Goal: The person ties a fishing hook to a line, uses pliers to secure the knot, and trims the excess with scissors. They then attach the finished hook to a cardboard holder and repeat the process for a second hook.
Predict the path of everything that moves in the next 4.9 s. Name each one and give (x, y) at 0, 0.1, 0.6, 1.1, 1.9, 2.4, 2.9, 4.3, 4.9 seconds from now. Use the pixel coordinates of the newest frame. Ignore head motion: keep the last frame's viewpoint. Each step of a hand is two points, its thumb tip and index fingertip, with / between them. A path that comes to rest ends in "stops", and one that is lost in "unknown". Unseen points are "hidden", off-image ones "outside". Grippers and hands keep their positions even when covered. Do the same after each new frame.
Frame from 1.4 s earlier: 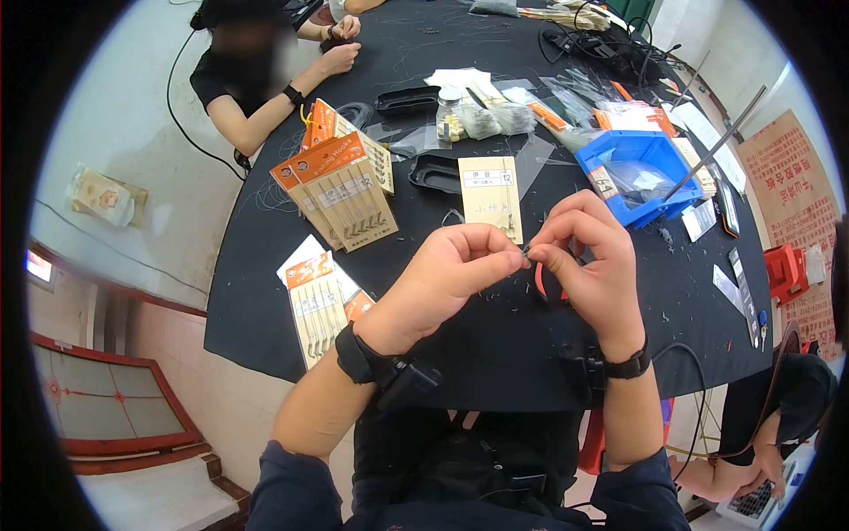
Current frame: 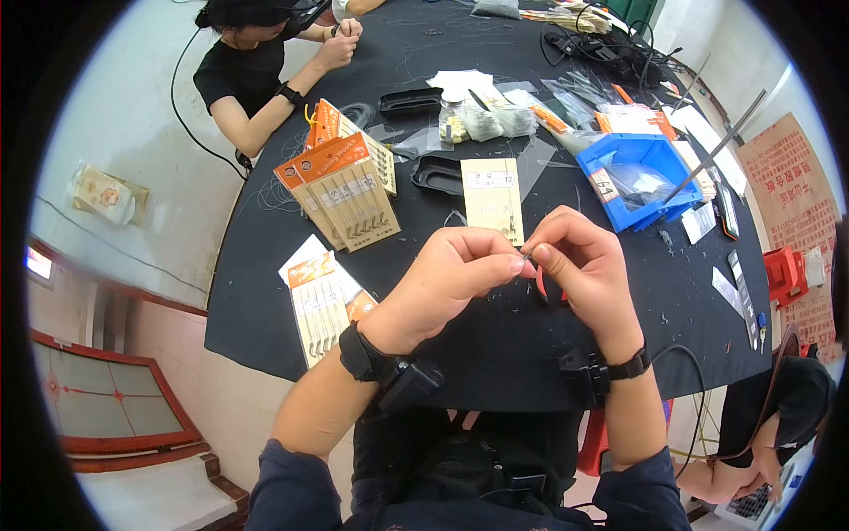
small fishing hook with line: (524, 255) (523, 254) (523, 256) (525, 256) (526, 266) (527, 267) (525, 277) (517, 279) (524, 272)
left hand: (520, 262)/(522, 273) (519, 259)/(521, 271) (516, 266)/(517, 274) (517, 267)/(519, 271) (519, 275)/(518, 281) (516, 276)/(516, 283) (513, 284)/(510, 293) (507, 281)/(499, 295) (517, 274)/(513, 285)
right hand: (532, 250)/(533, 250) (530, 252)/(532, 244) (533, 258)/(537, 242) (536, 250)/(537, 239) (533, 264)/(534, 254) (542, 264)/(538, 253) (544, 273)/(538, 266) (528, 277)/(529, 270) (528, 273)/(528, 265)

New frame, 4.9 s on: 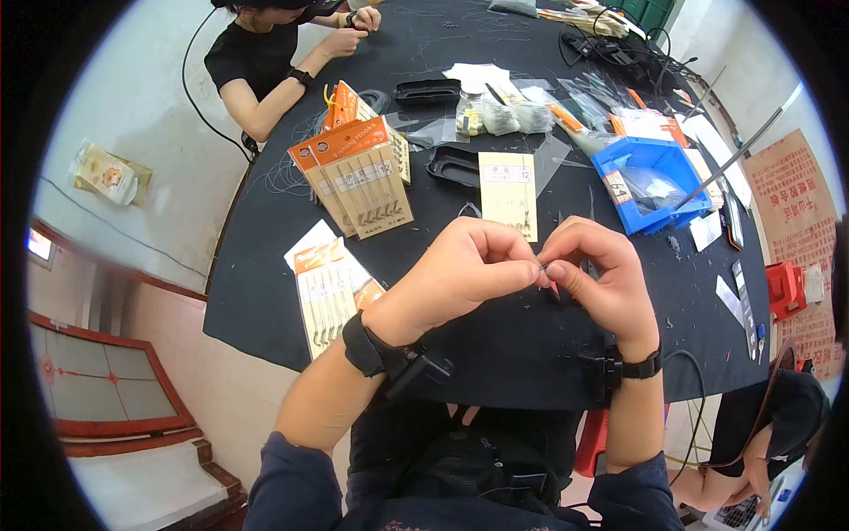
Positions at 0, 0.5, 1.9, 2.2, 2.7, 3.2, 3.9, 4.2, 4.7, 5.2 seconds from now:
small fishing hook with line: (543, 268) (550, 270) (552, 280) (541, 253) (520, 224) (501, 203) (533, 249) (536, 261) (537, 271) (526, 243)
red-handled pliers: (564, 268) (564, 268) (564, 268) (564, 268) (565, 247) (589, 214) (584, 224) (569, 233) (558, 242) (576, 218)
left hand: (536, 269)/(531, 281) (548, 277)/(547, 286) (548, 282)/(547, 296) (533, 258)/(537, 273) (514, 229)/(526, 238) (492, 209)/(507, 220) (524, 253)/(528, 266) (526, 263)/(528, 274) (525, 277)/(526, 283) (520, 250)/(526, 259)
right hand: (547, 269)/(547, 261) (558, 263)/(561, 259) (553, 279)/(558, 270) (579, 231)/(575, 223) (544, 274)/(566, 278) (599, 219)/(590, 229) (555, 262)/(564, 241) (551, 268)/(565, 253) (549, 270)/(568, 260) (572, 249)/(580, 250)

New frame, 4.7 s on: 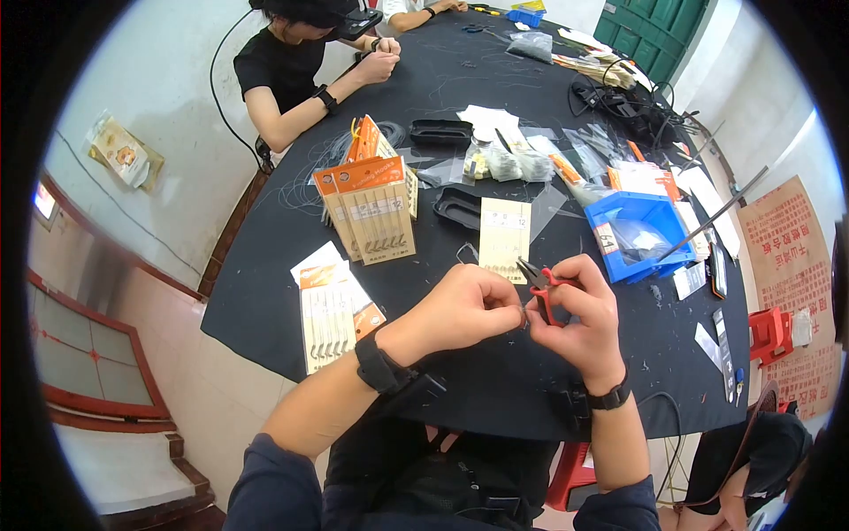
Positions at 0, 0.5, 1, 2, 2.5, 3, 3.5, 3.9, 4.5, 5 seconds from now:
small fishing hook with line: (524, 311) (516, 285) (512, 266) (512, 266) (511, 267) (513, 267) (516, 273) (523, 283) (518, 265) (529, 301)
red-handled pliers: (545, 287) (563, 267) (560, 277) (544, 287) (545, 288) (545, 289) (545, 307) (560, 315) (559, 291) (558, 279)
left hand: (512, 315)/(513, 321) (510, 291)/(515, 300) (502, 271)/(508, 277) (504, 273)/(512, 280) (504, 275)/(510, 281) (504, 274)/(509, 280) (508, 283)/(516, 288) (512, 293)/(521, 294) (506, 276)/(515, 281) (514, 306)/(520, 311)
right hand: (535, 311)/(552, 304) (557, 294)/(564, 295) (556, 305)/(569, 298) (545, 315)/(556, 306) (546, 315)/(555, 306) (549, 310)/(555, 309) (563, 305)/(558, 334) (577, 301)/(596, 335) (575, 311)/(573, 322) (541, 308)/(558, 296)

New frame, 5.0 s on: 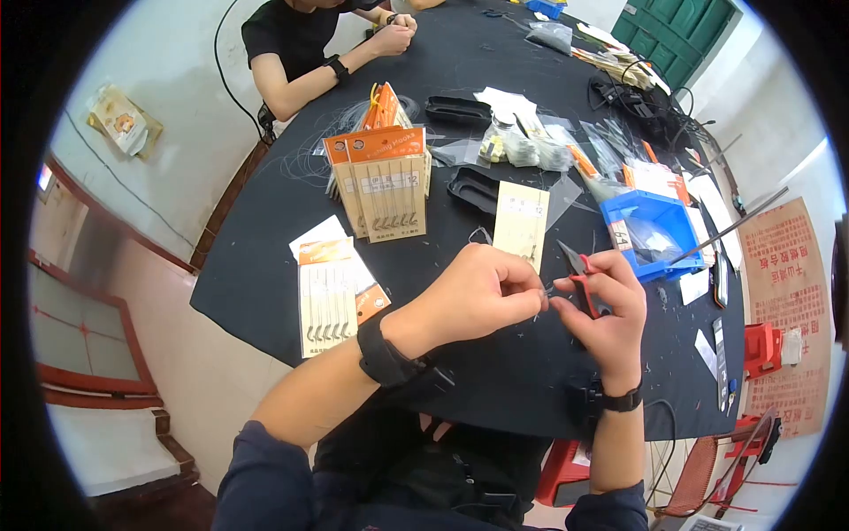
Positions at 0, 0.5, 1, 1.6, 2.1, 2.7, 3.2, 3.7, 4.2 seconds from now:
small fishing hook with line: (548, 293) (546, 295) (547, 302) (545, 308) (542, 306) (541, 309) (539, 277) (533, 250) (532, 248)
red-handled pliers: (582, 273) (575, 281) (570, 283) (570, 277) (564, 285) (557, 295) (603, 260) (578, 267) (577, 274)
left hand: (533, 298)/(537, 303) (531, 300)/(534, 304) (534, 308)/(535, 312) (529, 310)/(530, 316) (530, 311)/(529, 318) (530, 318)/(526, 322) (527, 284)/(532, 294) (523, 258)/(528, 266) (523, 257)/(527, 264)
right hand: (558, 302)/(578, 291) (558, 302)/(573, 293) (561, 304)/(575, 296) (556, 313)/(559, 288) (554, 313)/(559, 297) (553, 315)/(568, 304) (582, 285)/(597, 287) (572, 289)/(577, 288) (569, 304)/(581, 296)

